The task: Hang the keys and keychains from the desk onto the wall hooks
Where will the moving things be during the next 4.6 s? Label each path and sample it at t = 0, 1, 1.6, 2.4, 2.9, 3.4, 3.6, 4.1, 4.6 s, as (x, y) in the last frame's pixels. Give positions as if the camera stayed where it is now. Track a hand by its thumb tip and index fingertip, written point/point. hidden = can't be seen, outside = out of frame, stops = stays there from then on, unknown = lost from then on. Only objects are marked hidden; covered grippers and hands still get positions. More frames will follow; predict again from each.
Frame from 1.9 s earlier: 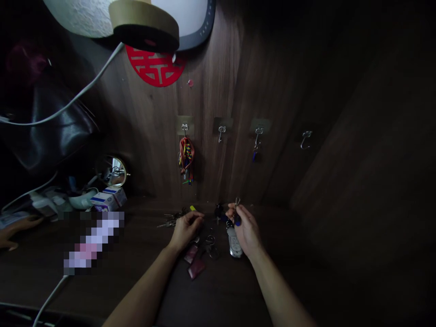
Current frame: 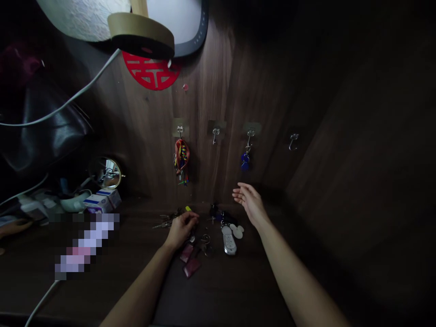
keychain with red tag and metal clasp: (188, 250) (188, 250) (193, 247) (202, 231) (205, 227) (201, 226) (200, 227) (204, 229) (223, 218)
left hand: (197, 218)/(199, 218) (203, 231)/(204, 232) (199, 229)/(199, 231) (201, 220)/(202, 217) (209, 229)/(210, 218) (204, 217)/(203, 226) (203, 217)/(204, 226) (206, 221)/(211, 224) (209, 229)/(212, 224)
right hand: (240, 186)/(239, 186) (213, 233)/(209, 235) (213, 231)/(209, 233) (217, 219)/(214, 219) (214, 219)/(215, 227) (221, 214)/(212, 219) (211, 221)/(208, 213) (218, 216)/(216, 214) (231, 210)/(229, 209)

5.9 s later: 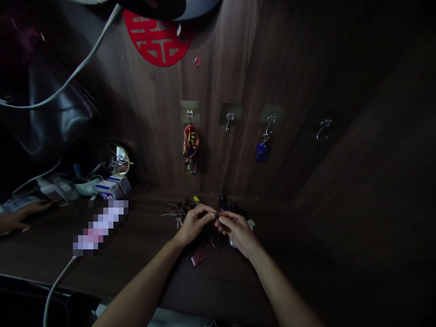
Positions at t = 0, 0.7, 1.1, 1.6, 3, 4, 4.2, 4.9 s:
keychain with red tag and metal clasp: (217, 222) (218, 223) (222, 220) (268, 183) (264, 168) (256, 166) stops
left hand: (215, 215)/(216, 215) (216, 215)/(216, 213) (214, 215)/(214, 213) (215, 217)/(216, 220) (215, 218)/(215, 221) (209, 214)/(208, 217) (205, 214)/(206, 217) (204, 216)/(206, 218)
right hand: (219, 217)/(216, 217) (221, 218)/(219, 215) (230, 210)/(228, 203) (265, 165)/(268, 164) (253, 180)/(260, 171) (235, 214)/(231, 208) (228, 222)/(221, 219) (221, 231)/(214, 228)

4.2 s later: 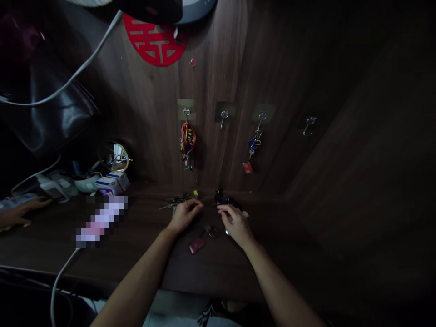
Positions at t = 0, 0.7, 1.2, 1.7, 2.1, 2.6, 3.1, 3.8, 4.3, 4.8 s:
keychain with red tag and ring: (200, 242) (200, 242) (207, 225) (206, 219) (211, 210) (213, 209) (217, 211) (257, 152) (252, 153) (252, 155)
left hand: (202, 206)/(203, 209) (201, 208)/(203, 210) (211, 211)/(213, 211) (206, 201)/(204, 208) (212, 211)/(212, 211) (212, 211)/(213, 211) (206, 206)/(207, 207) stops
right hand: (223, 213)/(217, 210) (217, 221)/(210, 219) (216, 206)/(216, 202) (217, 207)/(213, 202) (215, 207)/(212, 209) (215, 206)/(215, 208) (228, 197)/(226, 198) (265, 140)/(264, 142) (263, 135)/(263, 138) (255, 157)/(254, 160)

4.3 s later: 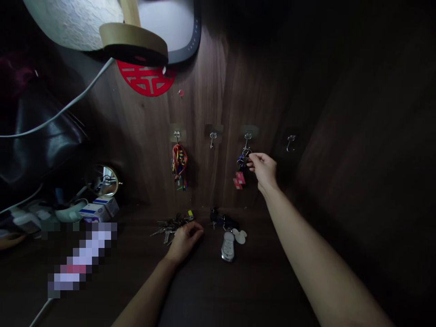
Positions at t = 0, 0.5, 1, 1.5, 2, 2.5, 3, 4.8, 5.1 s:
black-headed keys on ring: (214, 216) (214, 216) (214, 216) (214, 216) (215, 217) (213, 225) (216, 222) (224, 231) (220, 236)
left hand: (201, 231)/(203, 233) (201, 232)/(203, 233) (202, 233)/(203, 235) (207, 237)/(212, 230) (218, 223)/(217, 213) (208, 225)/(208, 225) (212, 219)/(209, 214) (220, 221)/(219, 222) (220, 222)/(216, 227)
right hand: (250, 154)/(250, 156) (245, 176)/(244, 177) (233, 214)/(231, 216) (231, 224)/(225, 221) (230, 225)/(226, 227) (231, 223)/(227, 226) (230, 219)/(225, 220) (226, 220)/(218, 223) (220, 227)/(218, 230)

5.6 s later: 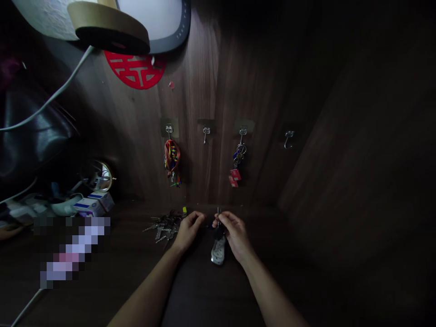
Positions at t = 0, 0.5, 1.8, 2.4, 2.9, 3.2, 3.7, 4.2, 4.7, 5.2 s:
black-headed keys on ring: (218, 228) (216, 232) (216, 237) (216, 239) (214, 237) (223, 228) (288, 171) (280, 167) stops
right hand: (220, 214)/(217, 216) (211, 223)/(214, 223) (212, 224)/(212, 224) (212, 224)/(211, 223) (212, 220)/(209, 220) (225, 211)/(223, 210) (294, 153)/(296, 156) (287, 154)/(288, 154) (282, 175)/(273, 177) (255, 201)/(254, 200)

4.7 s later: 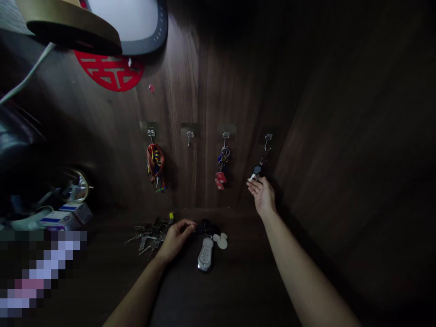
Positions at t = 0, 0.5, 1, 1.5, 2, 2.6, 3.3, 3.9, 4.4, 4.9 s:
dark keys with navy fob: (207, 227) (207, 227) (207, 227) (198, 230) (209, 224) (201, 228) (201, 232) (199, 234) (212, 226) (229, 217)
left hand: (195, 227)/(196, 227) (195, 228)/(196, 228) (190, 224)/(192, 220) (189, 227)/(195, 222) (192, 229)/(197, 223) (200, 232)/(199, 216) (196, 228)/(198, 228) (199, 229)/(200, 231) (196, 225)/(199, 224) (195, 222)/(197, 223)
right hand: (263, 176)/(256, 178) (239, 202)/(238, 202) (215, 221)/(211, 221) (208, 229)/(200, 226) (218, 217)/(216, 210) (207, 226)/(203, 215) (206, 224)/(203, 221) (204, 225)/(201, 225) (215, 215)/(215, 218) (236, 208)/(235, 207)

